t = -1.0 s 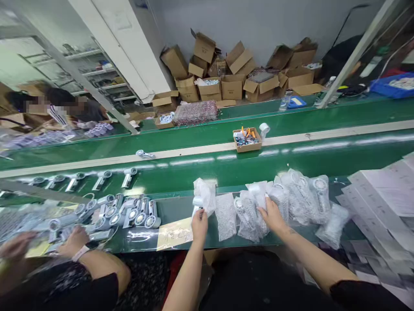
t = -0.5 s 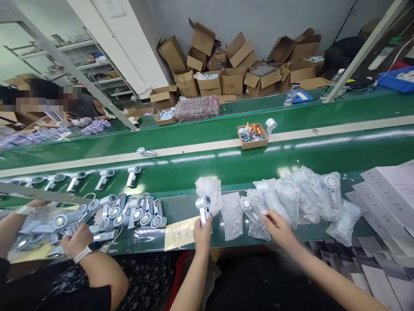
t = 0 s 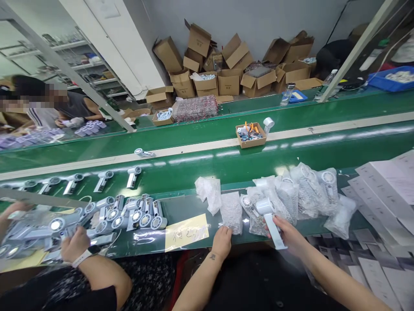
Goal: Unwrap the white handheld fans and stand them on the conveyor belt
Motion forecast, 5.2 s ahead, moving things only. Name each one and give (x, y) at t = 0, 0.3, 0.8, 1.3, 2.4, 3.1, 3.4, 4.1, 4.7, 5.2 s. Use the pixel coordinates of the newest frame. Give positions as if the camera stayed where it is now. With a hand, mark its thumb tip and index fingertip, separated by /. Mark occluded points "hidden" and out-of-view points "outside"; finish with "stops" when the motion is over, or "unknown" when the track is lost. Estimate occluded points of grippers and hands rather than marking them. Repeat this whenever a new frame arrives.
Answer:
white handheld fan: (271, 224) (280, 242) (274, 230) (279, 237) (273, 245) (283, 241) (279, 245) (269, 248) (249, 248) (249, 259)
bubble wrap pouch: (232, 213) (236, 218) (242, 233) (236, 221) (242, 210) (251, 201) (257, 222) (230, 191) (228, 201) (227, 206)
left hand: (229, 235)/(233, 232) (236, 221)/(239, 225) (225, 213)/(226, 209) (242, 239)/(243, 242) (243, 226)/(242, 226) (244, 231)/(247, 229) (257, 227)/(255, 221) (225, 200)/(227, 198) (239, 213)/(237, 215) (238, 225)/(238, 227)
right hand: (272, 216)/(267, 218) (278, 238)/(270, 231) (272, 223)/(270, 219) (277, 232)/(272, 224) (269, 242)/(260, 225) (275, 231)/(270, 221) (273, 236)/(269, 229) (270, 246)/(260, 228) (249, 250)/(243, 220) (247, 256)/(246, 242)

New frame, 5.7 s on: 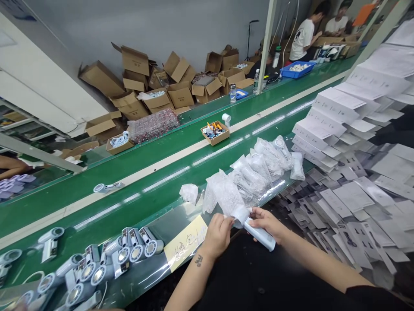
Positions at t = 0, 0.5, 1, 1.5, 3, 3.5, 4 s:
white handheld fan: (254, 228) (258, 226) (257, 223) (259, 221) (231, 199) (235, 195) (234, 197)
bubble wrap pouch: (226, 193) (235, 196) (236, 206) (258, 223) (232, 200) (236, 195) (236, 197)
bunch of bubble-wrapped fans: (249, 176) (249, 176) (249, 176) (249, 176) (242, 185) stops
left hand: (230, 225)/(234, 221) (237, 223)/(240, 225) (244, 216)/(248, 212) (250, 224)/(251, 228) (231, 193)/(226, 193) (236, 187)/(225, 191) (235, 190)/(229, 191)
right hand: (250, 224)/(246, 213) (253, 214)/(254, 211) (253, 213)/(257, 212) (270, 223)/(273, 226) (254, 176)/(255, 172) unknown

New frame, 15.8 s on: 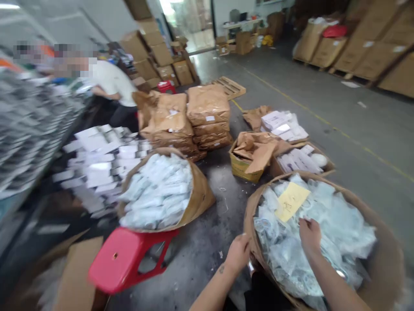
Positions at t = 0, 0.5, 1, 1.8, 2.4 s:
right hand: (297, 217)/(297, 218) (141, 282)/(150, 270) outside unknown

